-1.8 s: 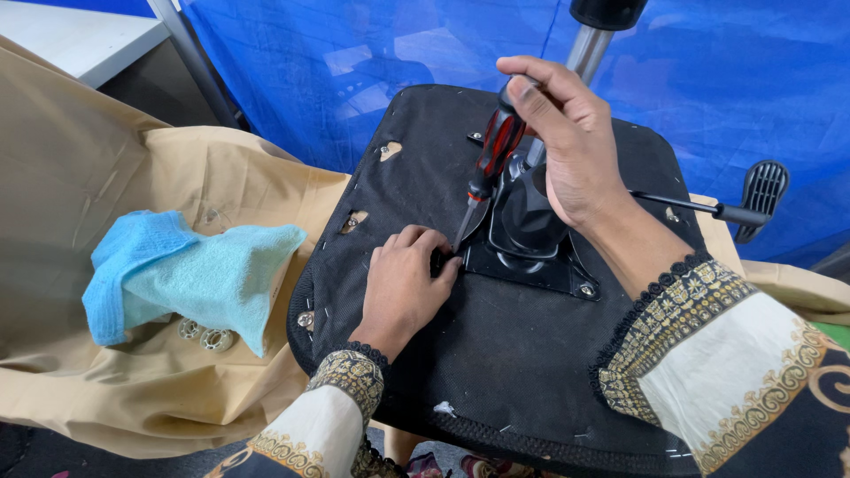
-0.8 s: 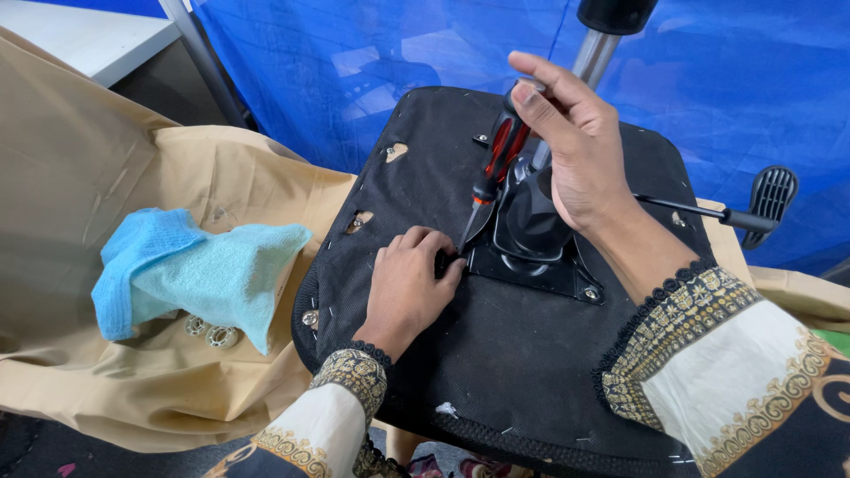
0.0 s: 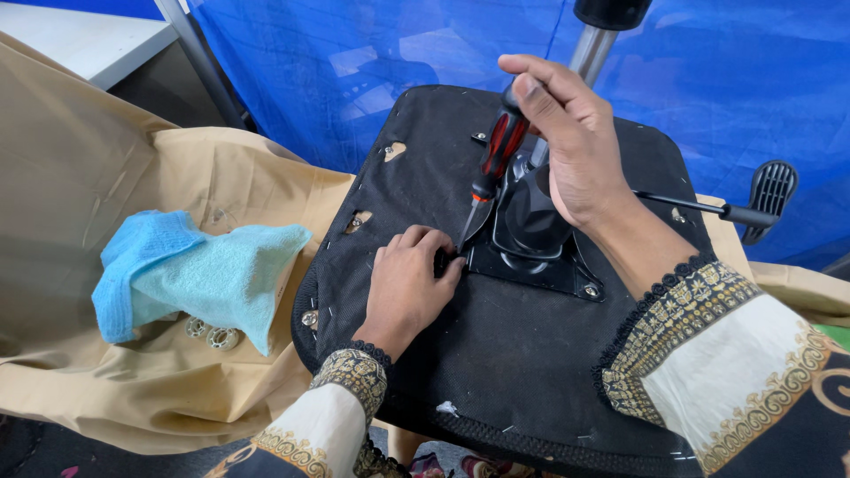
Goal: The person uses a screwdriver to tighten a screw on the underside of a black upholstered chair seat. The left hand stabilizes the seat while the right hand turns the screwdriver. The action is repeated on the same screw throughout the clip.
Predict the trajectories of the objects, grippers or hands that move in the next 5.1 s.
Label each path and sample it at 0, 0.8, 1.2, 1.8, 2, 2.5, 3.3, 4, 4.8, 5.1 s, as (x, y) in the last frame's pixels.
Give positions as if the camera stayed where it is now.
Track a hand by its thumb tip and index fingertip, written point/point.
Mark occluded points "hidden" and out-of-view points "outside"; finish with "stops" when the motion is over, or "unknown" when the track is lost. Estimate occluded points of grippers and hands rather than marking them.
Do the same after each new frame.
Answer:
right hand: (524, 85)/(498, 69) (546, 91)/(513, 73) (539, 93)/(539, 38) (544, 77)/(508, 75) (518, 85)/(507, 73) (523, 84)/(509, 60) (532, 86)/(513, 69) (523, 85)/(508, 68) (527, 81)/(502, 73) (540, 78)/(505, 76)

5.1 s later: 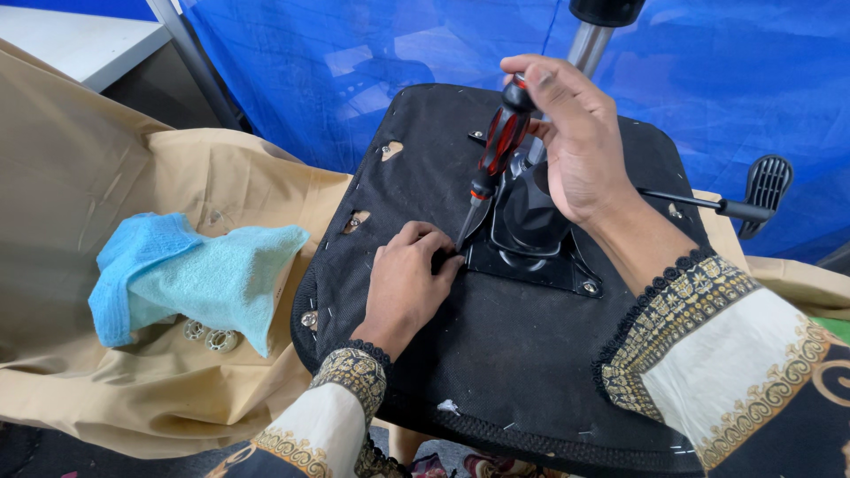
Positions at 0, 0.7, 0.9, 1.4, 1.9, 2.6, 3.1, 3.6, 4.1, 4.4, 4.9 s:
right hand: (537, 76)/(501, 73) (544, 71)/(514, 66) (546, 68)/(502, 75) (527, 81)/(498, 73) (532, 81)/(503, 72) (526, 83)/(503, 75) (521, 84)/(503, 70) (531, 85)/(508, 69) (531, 89)/(508, 67) (512, 89)/(495, 77) (514, 75)/(498, 59)

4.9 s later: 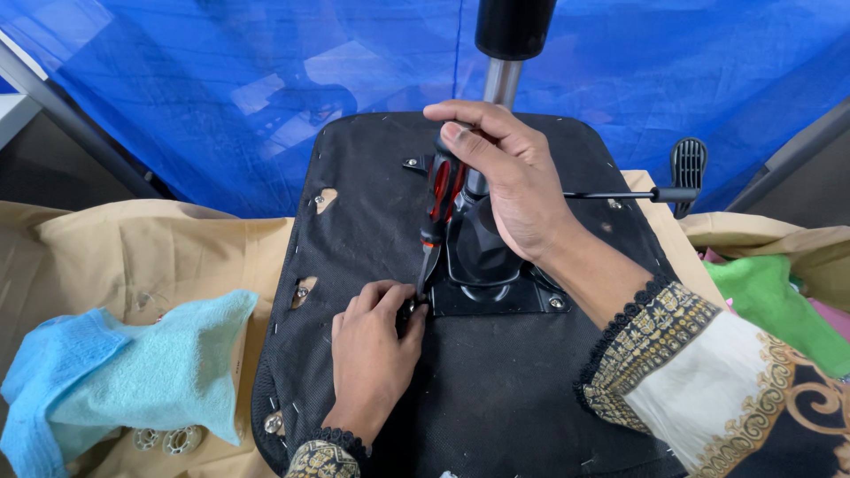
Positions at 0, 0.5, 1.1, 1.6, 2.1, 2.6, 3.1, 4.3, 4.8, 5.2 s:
right hand: (450, 131)/(430, 115) (447, 137)/(431, 113) (452, 142)/(449, 101) (460, 134)/(438, 128) (467, 137)/(438, 128) (469, 130)/(431, 128) (452, 137)/(423, 124) (462, 136)/(436, 119) (465, 141)/(430, 123) (466, 133)/(433, 123)

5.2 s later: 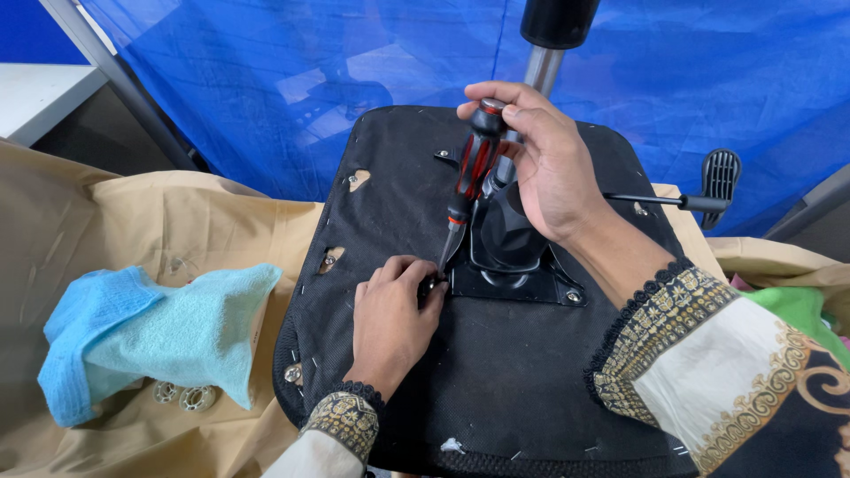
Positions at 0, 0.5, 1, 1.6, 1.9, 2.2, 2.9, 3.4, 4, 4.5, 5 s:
left hand: (440, 289)/(435, 274) (441, 287)/(434, 272) (441, 288)/(434, 271) (441, 289)/(434, 274) (442, 287)/(433, 274) (441, 287)/(430, 273) outside/(429, 464) outside (449, 327)/(445, 298) (440, 292)/(433, 272) (444, 294)/(437, 278)

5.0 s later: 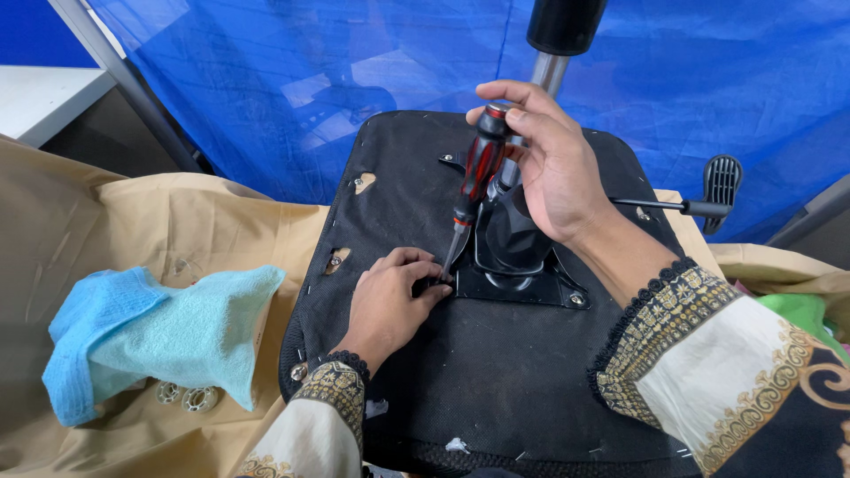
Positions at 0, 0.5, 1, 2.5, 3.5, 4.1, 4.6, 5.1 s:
right hand: (511, 109)/(481, 97) (503, 108)/(474, 98) (486, 118)/(476, 93) (497, 114)/(472, 96) stops

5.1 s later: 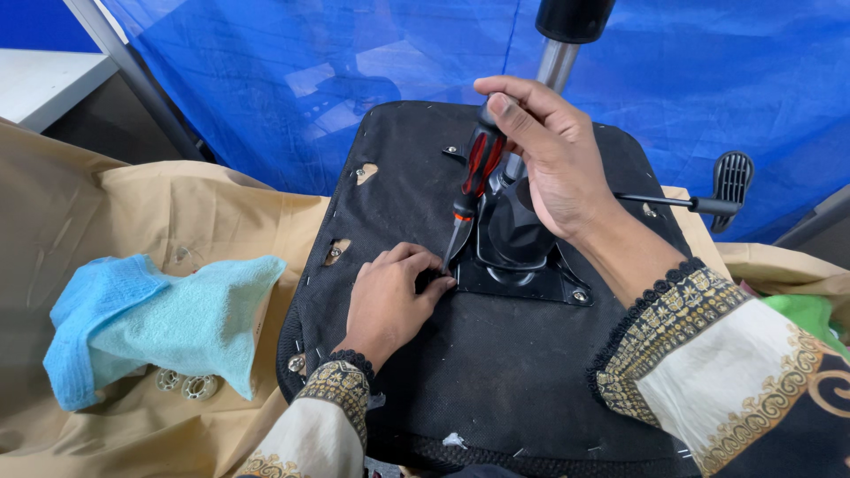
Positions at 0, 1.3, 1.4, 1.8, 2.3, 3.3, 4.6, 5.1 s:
right hand: (499, 102)/(475, 95) (507, 104)/(481, 81) (518, 103)/(485, 90) (514, 100)/(488, 80) (516, 100)/(488, 85) (518, 106)/(492, 89) (494, 108)/(475, 93) (509, 96)/(478, 97)

